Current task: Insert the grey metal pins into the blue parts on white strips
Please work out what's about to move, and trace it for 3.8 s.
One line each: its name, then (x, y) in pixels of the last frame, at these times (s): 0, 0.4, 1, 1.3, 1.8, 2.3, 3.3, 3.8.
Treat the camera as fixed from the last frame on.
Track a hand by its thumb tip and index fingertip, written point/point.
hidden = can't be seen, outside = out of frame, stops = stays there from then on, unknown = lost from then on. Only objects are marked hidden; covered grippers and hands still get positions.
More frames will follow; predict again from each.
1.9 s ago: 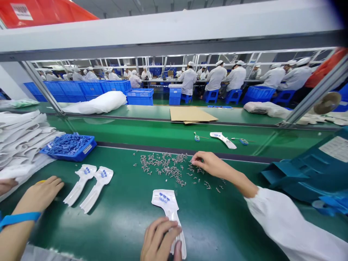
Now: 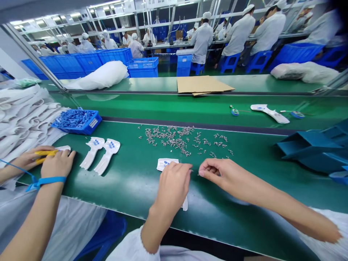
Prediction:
white plastic strip with blue parts: (167, 165) (175, 180) (170, 182) (171, 181) (174, 181) (174, 181) (171, 179) (174, 181)
small grey metal pin: (198, 173) (183, 188) hidden hidden hidden hidden hidden hidden
small grey metal pin: hidden hidden hidden hidden hidden (193, 173) (179, 191) (179, 189)
left hand: (189, 172)/(194, 168) (175, 200)/(172, 176) (174, 193)/(173, 181) (178, 204)/(175, 181) (176, 201)/(174, 180) (176, 200)/(173, 179) (178, 197)/(184, 198) (180, 197)/(174, 177)
right hand: (198, 173)/(202, 180) (185, 186)/(190, 194) (176, 184)/(178, 187) (177, 184)/(178, 184) (200, 168)/(196, 166) (193, 174)/(194, 179) (177, 192)/(179, 197) (181, 185)/(184, 192)

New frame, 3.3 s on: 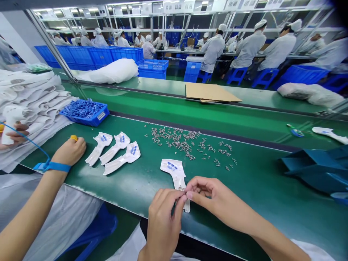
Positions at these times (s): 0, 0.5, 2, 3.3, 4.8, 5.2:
white plastic strip with blue parts: (178, 178) (179, 181) (179, 181) (178, 181) hidden (189, 181)
left hand: (183, 198)/(190, 198) (183, 198)/(179, 178) stops
right hand: (184, 191)/(185, 198) (186, 186)/(187, 194) (188, 188)/(190, 195) (182, 191)/(187, 187) (222, 164)/(217, 165) (200, 194)/(198, 203)

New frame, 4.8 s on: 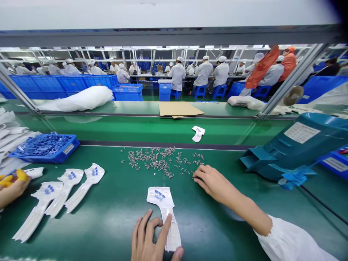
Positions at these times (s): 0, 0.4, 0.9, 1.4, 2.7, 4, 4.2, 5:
white plastic strip with blue parts: hidden (162, 210) (158, 214) (157, 214) (160, 212) (153, 214) (157, 213) (158, 211)
small grey metal pin: hidden (176, 225) (170, 223) (170, 224) (172, 222) (172, 226) (171, 224) (171, 219)
right hand: (197, 178)/(194, 180) (177, 221)/(178, 232) (171, 221)/(173, 227) (170, 218)/(173, 227) (177, 210)/(178, 212) (171, 221)/(175, 232) (172, 219)/(177, 229) (171, 212)/(175, 210)

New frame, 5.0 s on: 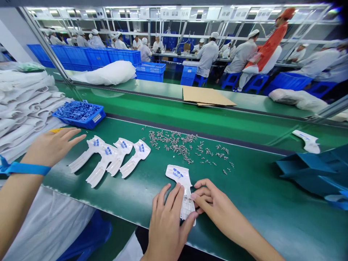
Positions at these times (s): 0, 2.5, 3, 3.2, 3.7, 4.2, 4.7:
white plastic strip with blue parts: (185, 188) hidden hidden (177, 169) stops
small grey metal pin: hidden hidden (219, 152) (211, 158) (201, 169) (205, 172) (205, 170)
right hand: (190, 192)/(193, 191) (221, 153)/(217, 153) (221, 151)/(219, 154) (213, 156)/(210, 159) (203, 166)/(200, 169) (211, 172)/(208, 173) (209, 169)/(205, 170)

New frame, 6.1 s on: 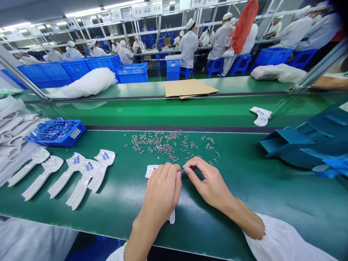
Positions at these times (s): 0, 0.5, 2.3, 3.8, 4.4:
white plastic strip with blue parts: (153, 173) (153, 173) (159, 186) (156, 192) (155, 194)
small grey metal pin: (182, 170) (186, 176) hidden hidden hidden
left hand: (178, 174)/(182, 176) (181, 171)/(183, 186) (149, 184)/(155, 180) (164, 213)/(161, 190) (165, 214)/(163, 190)
right hand: (187, 168)/(185, 171) (190, 174)/(187, 177) (239, 149)/(228, 147) (161, 193)/(165, 201) (166, 193)/(163, 194)

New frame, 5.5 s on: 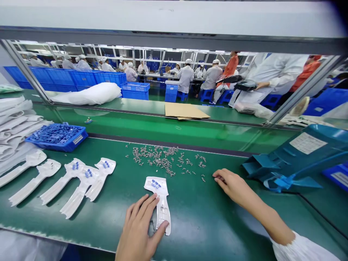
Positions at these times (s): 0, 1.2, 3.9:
white plastic strip with blue parts: (162, 200) (160, 197) (178, 193)
left hand: (161, 220)/(162, 200) (166, 222)/(165, 202) (180, 199)/(184, 189)
right hand: (218, 178)/(215, 179) (168, 206)/(170, 215) (202, 162)/(202, 162)

